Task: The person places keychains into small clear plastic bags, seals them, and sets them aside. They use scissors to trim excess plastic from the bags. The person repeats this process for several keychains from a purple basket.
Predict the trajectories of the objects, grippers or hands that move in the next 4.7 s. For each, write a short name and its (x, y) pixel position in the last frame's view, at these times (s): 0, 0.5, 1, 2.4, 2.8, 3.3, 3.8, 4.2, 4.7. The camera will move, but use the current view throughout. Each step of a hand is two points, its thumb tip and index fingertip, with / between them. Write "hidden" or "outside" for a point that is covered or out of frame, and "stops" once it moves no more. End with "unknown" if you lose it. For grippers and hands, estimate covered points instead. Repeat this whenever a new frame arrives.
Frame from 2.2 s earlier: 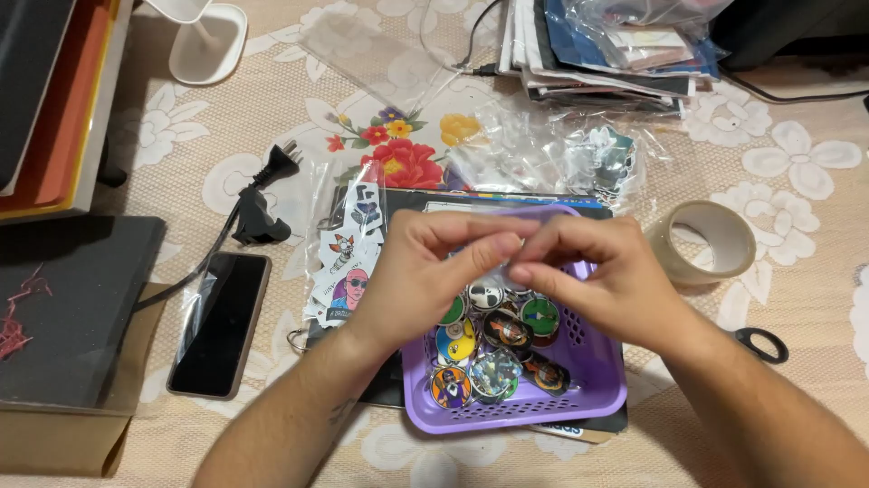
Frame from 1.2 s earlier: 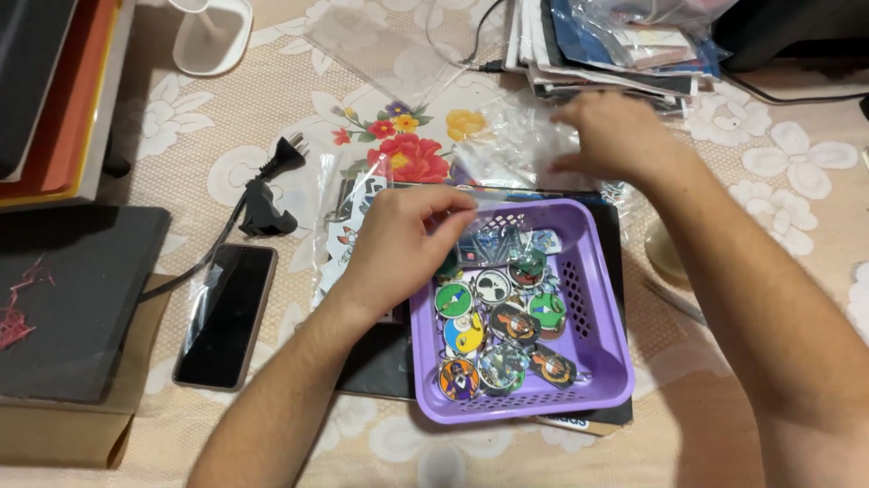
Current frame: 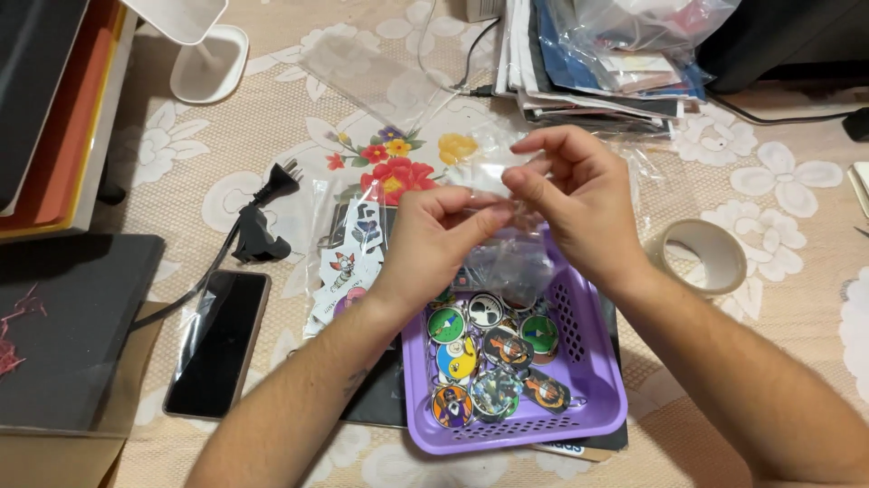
small clear plastic bag: (500, 217) (496, 241) (527, 258) (490, 285) (500, 252) (488, 257) (497, 266) (483, 288) (479, 295)
small clear plastic bag: hidden hidden hidden (434, 178) (478, 264) (464, 293) (472, 298) (466, 314) (461, 320)
left hand: (514, 210)/(511, 193) (483, 201)/(487, 197) (485, 215)/(481, 204) (429, 171)/(418, 143) (483, 240)/(471, 178) (465, 257)/(490, 264) (484, 265)/(490, 254) (490, 277)/(497, 275) (484, 278)/(495, 281)
right hand: (510, 169)/(520, 145) (531, 217)/(543, 185) (572, 263)/(563, 263) (506, 293)/(503, 261) (521, 262)/(520, 220) (512, 251)/(518, 224) (533, 252)/(521, 218) (511, 265)/(500, 261) (510, 315)/(506, 301)

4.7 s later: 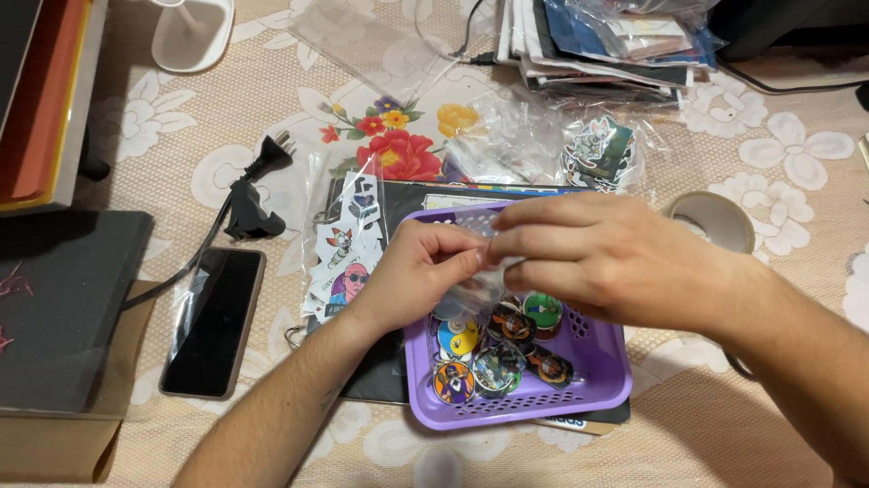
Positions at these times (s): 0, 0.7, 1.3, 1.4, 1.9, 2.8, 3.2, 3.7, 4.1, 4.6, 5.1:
green oblong keychain: hidden hidden hidden hidden hidden (713, 267) (690, 337) (654, 327) (636, 285) (609, 264) (589, 273)
small clear plastic bag: (486, 271) (519, 278) (497, 271) (494, 258) (492, 266) (572, 262) (591, 278) (618, 311) (587, 306) (574, 281) (576, 278)
small clear plastic bag: (464, 298) (474, 312) (479, 318) (482, 326) stops
left hand: (489, 255)/(501, 257) (495, 285)/(511, 288) (506, 257)/(512, 251) (486, 242)/(496, 234) (488, 248)/(499, 233) (551, 266)/(558, 262) (566, 298)/(576, 275) (583, 327)/(599, 304) (591, 305)/(597, 291) (579, 287)/(584, 268) (570, 260)/(590, 237)
right hand: (521, 291)/(515, 277) (569, 289)/(554, 285) (510, 249)/(500, 240) (528, 221)/(522, 213) (532, 272)/(538, 239) (756, 288)/(751, 309) (736, 375)/(738, 332) (685, 368)/(684, 317) (664, 311)/(632, 259) (647, 286)/(652, 235) (643, 267)/(600, 250)

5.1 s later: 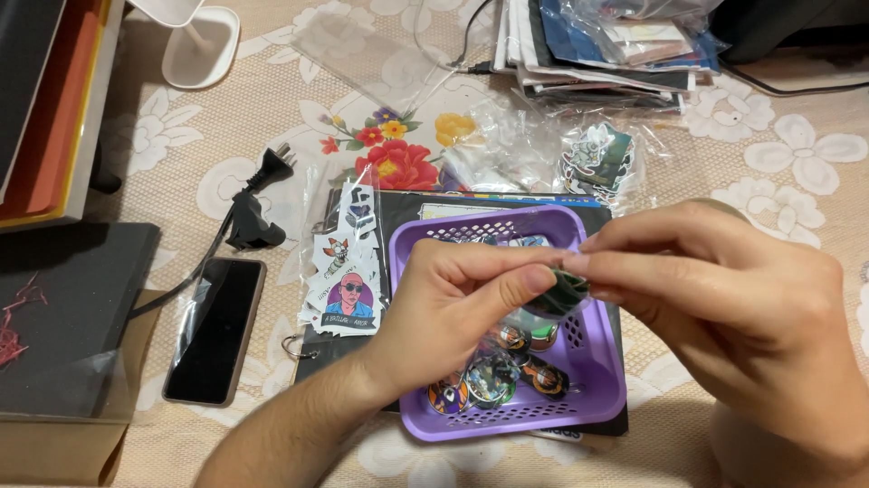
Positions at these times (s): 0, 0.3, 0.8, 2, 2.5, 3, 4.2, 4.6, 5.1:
green oblong keychain: (557, 291) (555, 289) hidden (530, 288) (531, 276) (526, 248) (526, 276) (536, 247) (531, 271)
small clear plastic bag: (551, 294) (557, 289) (569, 287) (530, 277) (537, 272) (526, 248) (530, 256) (538, 233) (532, 250)
left hand: (546, 276)/(568, 251) (549, 274)/(571, 247) (553, 279)/(574, 253) (501, 238)/(463, 205) (492, 295)/(528, 270) (525, 309)/(525, 302) (530, 269)/(536, 194) (530, 261)/(529, 204) (513, 250)/(489, 143)
right hand: (614, 285)/(571, 267) (593, 302)/(603, 227) (579, 310)/(586, 277) (561, 263)/(566, 248) (579, 271)/(561, 277) (572, 284)/(572, 273) (557, 266)/(565, 196) (563, 248)/(571, 206) (583, 236)/(572, 204)

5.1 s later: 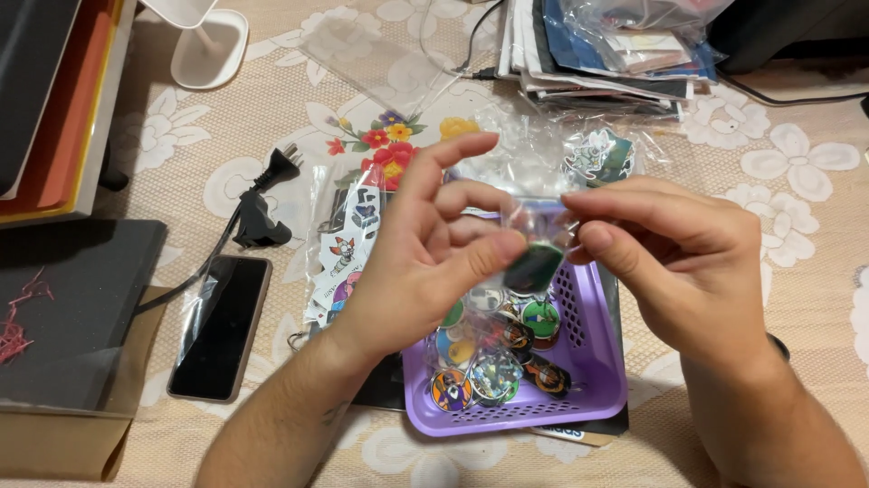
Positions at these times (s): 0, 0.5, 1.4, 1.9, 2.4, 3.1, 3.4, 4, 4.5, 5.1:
green oblong keychain: (534, 267) (538, 289) (530, 250) (539, 248) (524, 253) (530, 237) (528, 258) (646, 233) (678, 257) (658, 265)
small clear plastic bag: (535, 247) (538, 272) (530, 247) (536, 243) (528, 244) (531, 229) (528, 250) (646, 229) (679, 253) (657, 261)
roll of packing tape: (708, 222) (708, 222) (708, 222) (708, 222) (708, 222) (708, 222) (708, 222) (708, 222) (760, 213) (740, 220)
left hand: (517, 245)/(494, 143) (528, 250)/(528, 172) (514, 228)/(478, 151) (503, 227)/(488, 226) (512, 227)/(519, 198) (512, 220)/(505, 221) (507, 217)/(503, 220) (500, 225)/(498, 205) (491, 228)/(486, 209) (472, 243)/(466, 226)
right hand: (584, 234)/(574, 203) (562, 240)/(569, 222) (524, 278)/(533, 264) (568, 232)/(576, 213) (550, 226)/(566, 191) (554, 217)/(557, 205) (557, 226)/(557, 214) (659, 204)/(654, 202) (689, 234)/(682, 237) (502, 298)/(486, 277)

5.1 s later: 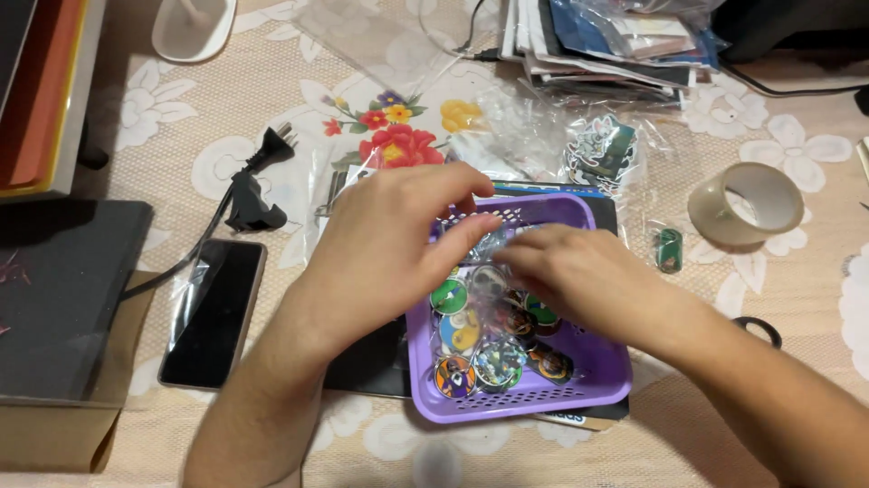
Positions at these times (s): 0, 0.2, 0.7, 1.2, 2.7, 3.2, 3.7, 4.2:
small clear plastic bag: (486, 249) (484, 245) (505, 249) (539, 228) (561, 230) (580, 250) (575, 257) (571, 254)
left hand: (494, 221)/(486, 204) (444, 274)/(449, 257) (496, 285)/(472, 228) (536, 277)/(565, 196) (551, 225)/(546, 228) (568, 261)/(560, 255) (558, 260)/(552, 261) (551, 260)/(545, 252)
right hand: (510, 281)/(493, 259) (495, 269)/(479, 233) (535, 255)/(533, 240) (574, 236)/(573, 220) (584, 227)/(594, 212) (599, 224)/(591, 213) (839, 143)/(798, 138) (766, 208)/(747, 185)

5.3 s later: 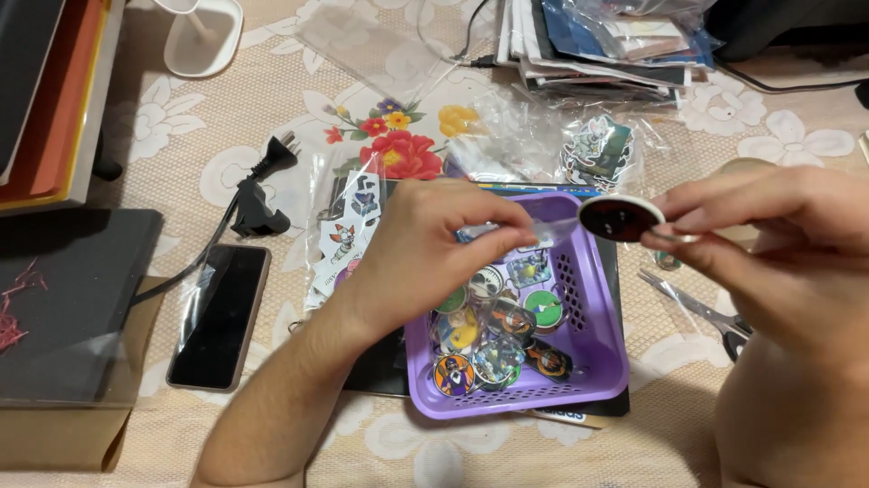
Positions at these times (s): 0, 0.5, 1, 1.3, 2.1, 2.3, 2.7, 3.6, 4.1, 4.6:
round dark red keychain: (621, 218) (617, 253) (598, 270) (578, 269) (558, 253) (546, 239) (517, 258) (529, 295) (528, 286) (533, 245)
small clear plastic bag: (535, 240) (551, 268) (550, 274) (554, 275) (553, 255) (544, 241) (530, 251) (537, 274) (540, 266) (537, 229)
left hand: (536, 233)/(532, 234) (552, 272)/(544, 270) (557, 282)/(554, 280) (566, 282)/(570, 264) (547, 233)/(567, 224) (529, 212)/(555, 202) (521, 204)/(552, 191) (542, 260)/(562, 190) (543, 252)/(549, 229) (543, 241)/(518, 210)
right hand: (662, 247)/(694, 225) (691, 269)/(672, 267) (664, 285)/(652, 279) (618, 283)/(620, 265) (590, 246)/(599, 224) (613, 245)/(615, 196) (560, 253)/(568, 236) (582, 233)/(588, 243) (610, 223)/(601, 223) (545, 260)/(560, 258)

